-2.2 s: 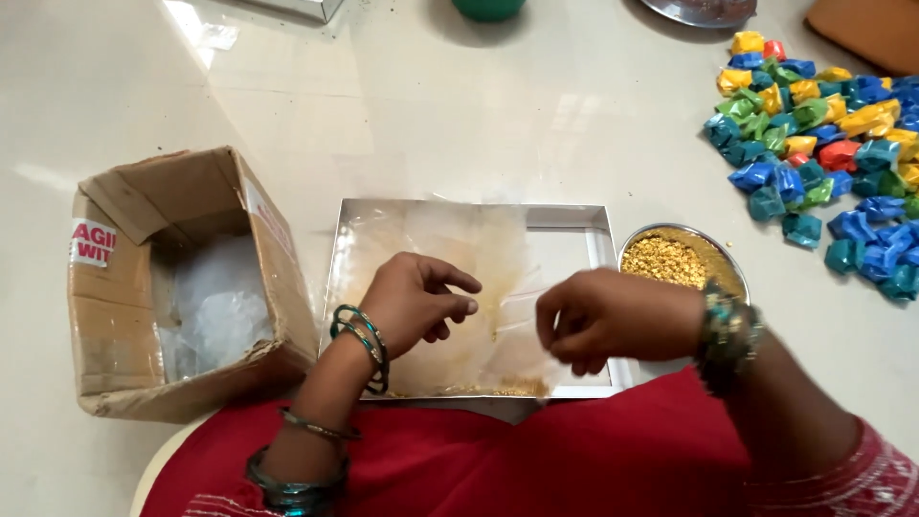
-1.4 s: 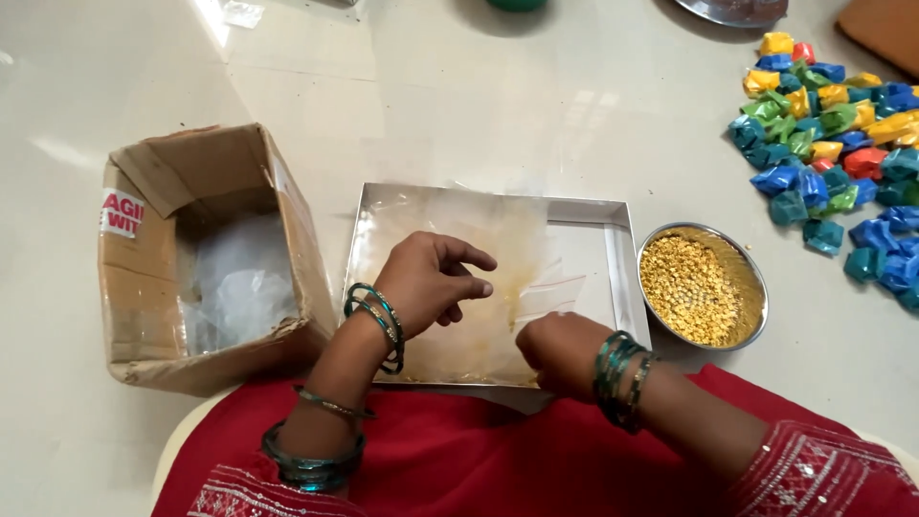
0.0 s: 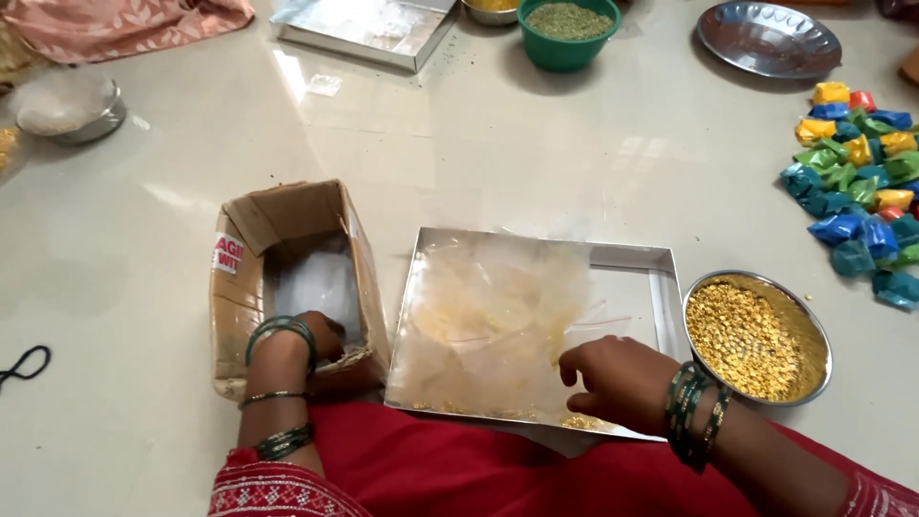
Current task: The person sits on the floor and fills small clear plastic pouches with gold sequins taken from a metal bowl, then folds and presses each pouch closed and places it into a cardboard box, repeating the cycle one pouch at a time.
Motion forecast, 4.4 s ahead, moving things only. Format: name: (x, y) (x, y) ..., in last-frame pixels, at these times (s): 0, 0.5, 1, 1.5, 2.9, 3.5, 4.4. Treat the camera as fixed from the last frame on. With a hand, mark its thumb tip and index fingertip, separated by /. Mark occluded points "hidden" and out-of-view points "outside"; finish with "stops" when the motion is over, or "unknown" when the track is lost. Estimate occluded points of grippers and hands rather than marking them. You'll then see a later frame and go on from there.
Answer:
small clear plastic pouch: hidden (296, 264) (530, 295) (550, 286) (608, 352) (565, 315) (605, 336)
left hand: (338, 355)/(341, 335) (308, 270)/(292, 277) (525, 278)/(531, 264) (540, 274)/(539, 285) (583, 345)/(586, 339) (543, 292)/(551, 281) (585, 331)/(582, 328)
right hand: (576, 404)/(573, 384) (578, 403)/(574, 380) (573, 294)/(549, 261) (592, 284)/(574, 282) (616, 331)/(597, 299) (694, 338)/(731, 353) (659, 303)/(644, 297)

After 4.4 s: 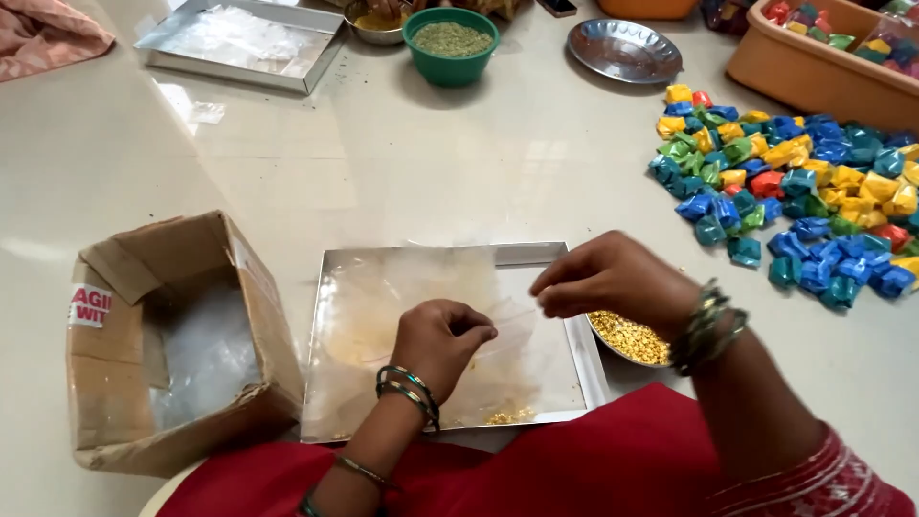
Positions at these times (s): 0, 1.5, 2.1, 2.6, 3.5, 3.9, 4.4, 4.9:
small clear plastic pouch: (508, 333) (509, 312) (495, 315) (490, 405) (483, 413) hidden hidden hidden
small clear plastic pouch: hidden hidden hidden hidden hidden hidden (194, 333) (405, 302)
left hand: (490, 331)/(488, 329) (491, 327)/(474, 278) (477, 313)/(475, 312) (410, 276)/(411, 277) (213, 345)/(201, 329) (238, 405)/(260, 365) (203, 336)/(186, 338) (400, 286)/(405, 275)
right hand: (547, 295)/(536, 291) (529, 314)/(506, 299) (499, 314)/(495, 309) (497, 402)/(500, 402) (497, 418)/(486, 420) (485, 405)/(473, 389) (491, 400)/(475, 376) (490, 291)/(463, 265)

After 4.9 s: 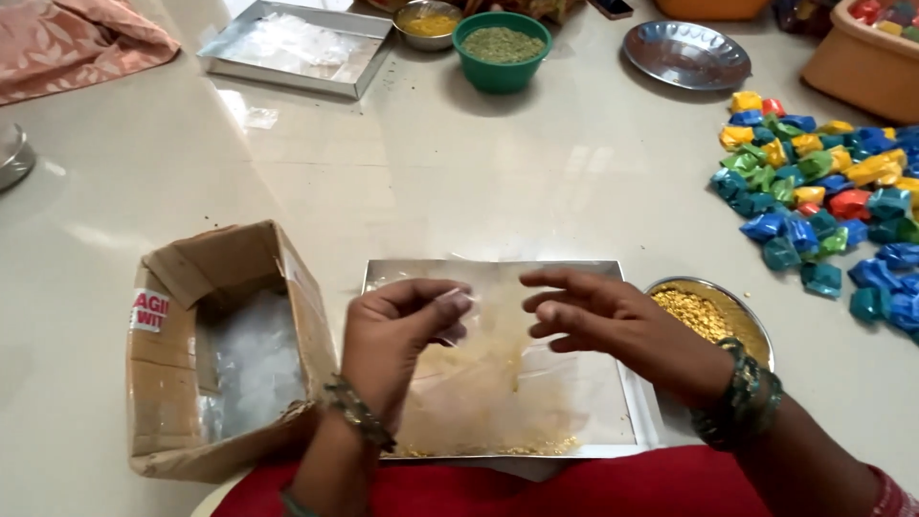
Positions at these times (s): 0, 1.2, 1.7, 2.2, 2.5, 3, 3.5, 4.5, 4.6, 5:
small clear plastic pouch: (462, 316) (535, 353) (532, 353) (538, 343) (531, 349) (540, 346) (537, 344) (547, 420) (549, 423) (547, 428)
left hand: (458, 300)/(463, 289) (521, 329)/(509, 334) (518, 330)/(504, 337) (522, 350)/(515, 349) (522, 359)/(518, 350) (531, 364)/(531, 341) (525, 352)/(531, 324) (398, 281)/(404, 266) (381, 271)/(387, 257) (232, 270)/(231, 260)
right hand: (551, 310)/(521, 280) (671, 354)/(659, 339) (645, 295)/(640, 289) (559, 337)/(556, 326) (548, 346)/(537, 337) (557, 332)/(538, 318) (551, 335)/(532, 314) (550, 407)/(550, 409) (550, 400)/(547, 399) (553, 440)/(550, 432)

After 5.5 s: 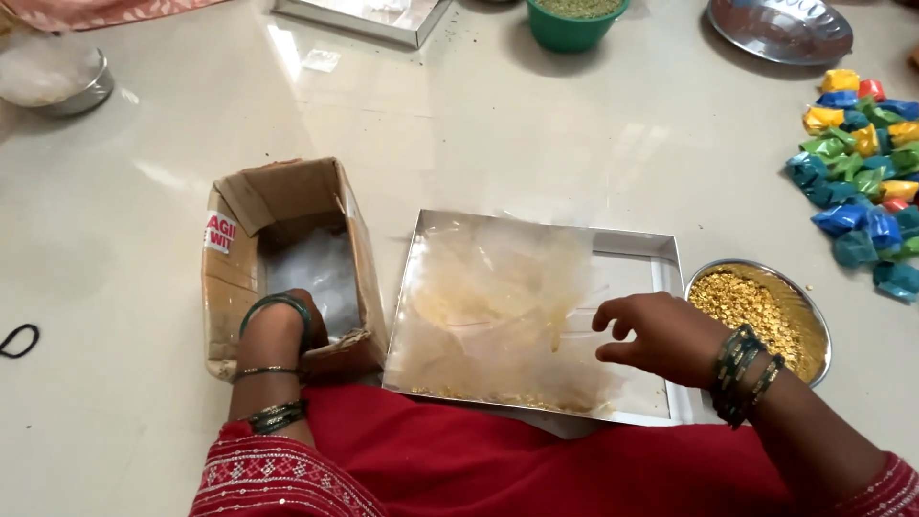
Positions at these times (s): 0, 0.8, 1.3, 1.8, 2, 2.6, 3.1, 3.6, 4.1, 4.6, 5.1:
small clear plastic pouch: hidden (535, 292) (573, 307) (619, 248) (628, 237) (583, 267) (579, 290) (573, 270) (585, 272) (578, 307) (578, 310)
left hand: (325, 335)/(312, 301) (522, 258)/(517, 264) (562, 272)/(567, 272) (547, 283)/(537, 276) (498, 280)/(504, 278) (568, 271)/(564, 277) (578, 281)/(577, 279) (564, 268)/(555, 273) (567, 282)/(565, 293) (569, 290)/(570, 287) (569, 292)/(569, 285)
right hand: (599, 354)/(604, 331) (602, 268)/(576, 238) (605, 277)/(586, 249) (636, 239)/(617, 238) (640, 239)/(621, 237) (613, 263)/(594, 247) (585, 298)/(576, 249) (596, 287)/(579, 248) (609, 271)/(601, 223) (728, 280)/(729, 268) (735, 354)/(738, 353)

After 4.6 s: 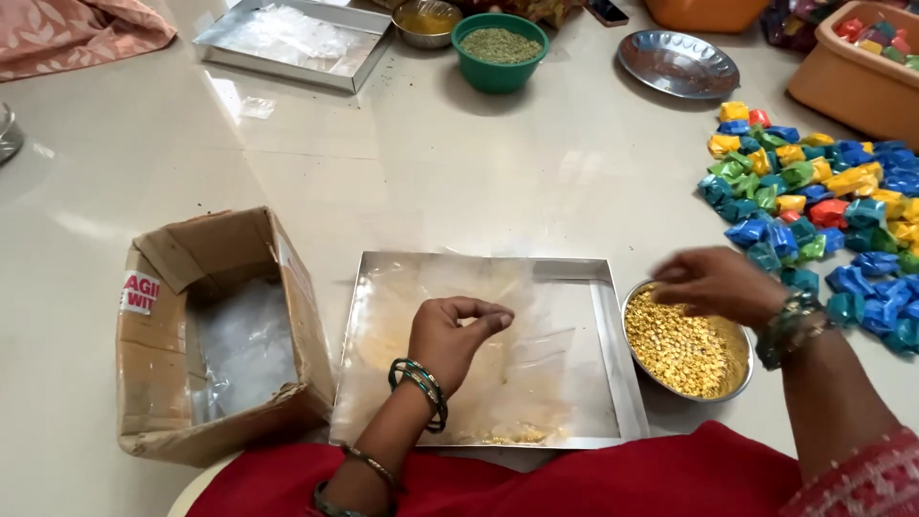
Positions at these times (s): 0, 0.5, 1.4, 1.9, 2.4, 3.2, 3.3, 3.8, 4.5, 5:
small clear plastic pouch: (515, 333) (516, 337) (532, 333) (536, 325) (545, 329) (546, 327) (547, 327) (550, 322) (530, 321) (540, 327)
left hand: (506, 318)/(507, 314) (506, 319)/(506, 313) (520, 316)/(522, 313) (521, 312)/(512, 311) (535, 323)/(518, 326) (541, 325)/(510, 328) (541, 326)/(511, 329) (543, 304)/(535, 302) (517, 301)/(516, 314) (531, 328)/(519, 327)
right hand: (651, 293)/(652, 280) (671, 359)/(674, 357) (767, 244)/(757, 245) (612, 288)/(595, 295) (588, 292)/(577, 294) (565, 287)/(562, 319) (563, 297)/(558, 323) (564, 305)/(563, 314) (561, 308)/(564, 318) (550, 303)/(543, 312)

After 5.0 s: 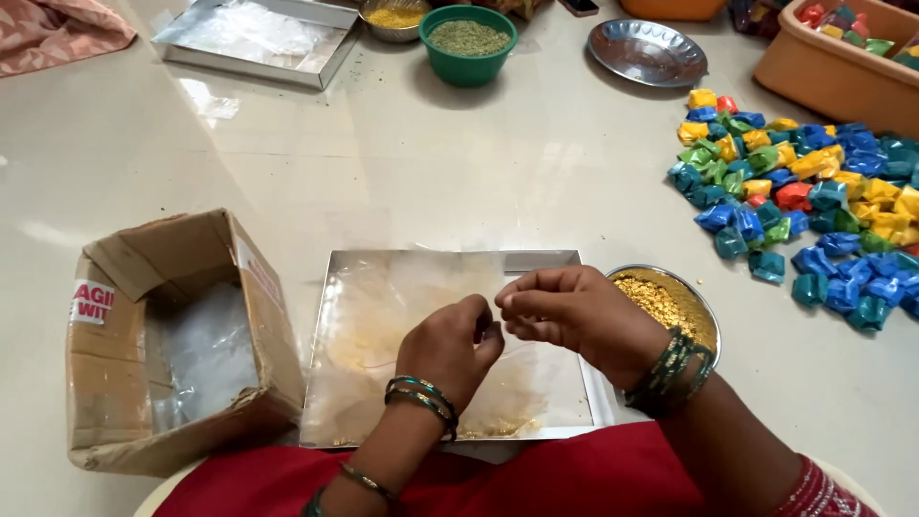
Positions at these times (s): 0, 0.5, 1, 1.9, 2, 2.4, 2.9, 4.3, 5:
small clear plastic pouch: (503, 327) (508, 330) (508, 347) (598, 318) (614, 290) (523, 286) hidden hidden hidden
small clear plastic pouch: hidden hidden hidden hidden hidden hidden (414, 314) (462, 338) (479, 334)
left hand: (495, 328)/(483, 327) (501, 321)/(485, 327) (499, 328)/(498, 336) (433, 283)/(446, 297) (398, 275)/(423, 278) (409, 305)/(414, 288) (403, 307)/(404, 279) (462, 320)/(457, 329) (462, 312)/(484, 319)
right hand: (511, 303)/(504, 312) (528, 316)/(501, 302) (536, 333)/(505, 284) (604, 297)/(597, 298) (622, 259)/(618, 262) (535, 267)/(532, 268) (472, 297)/(459, 297) (466, 351)/(458, 288) (476, 311)/(472, 283)

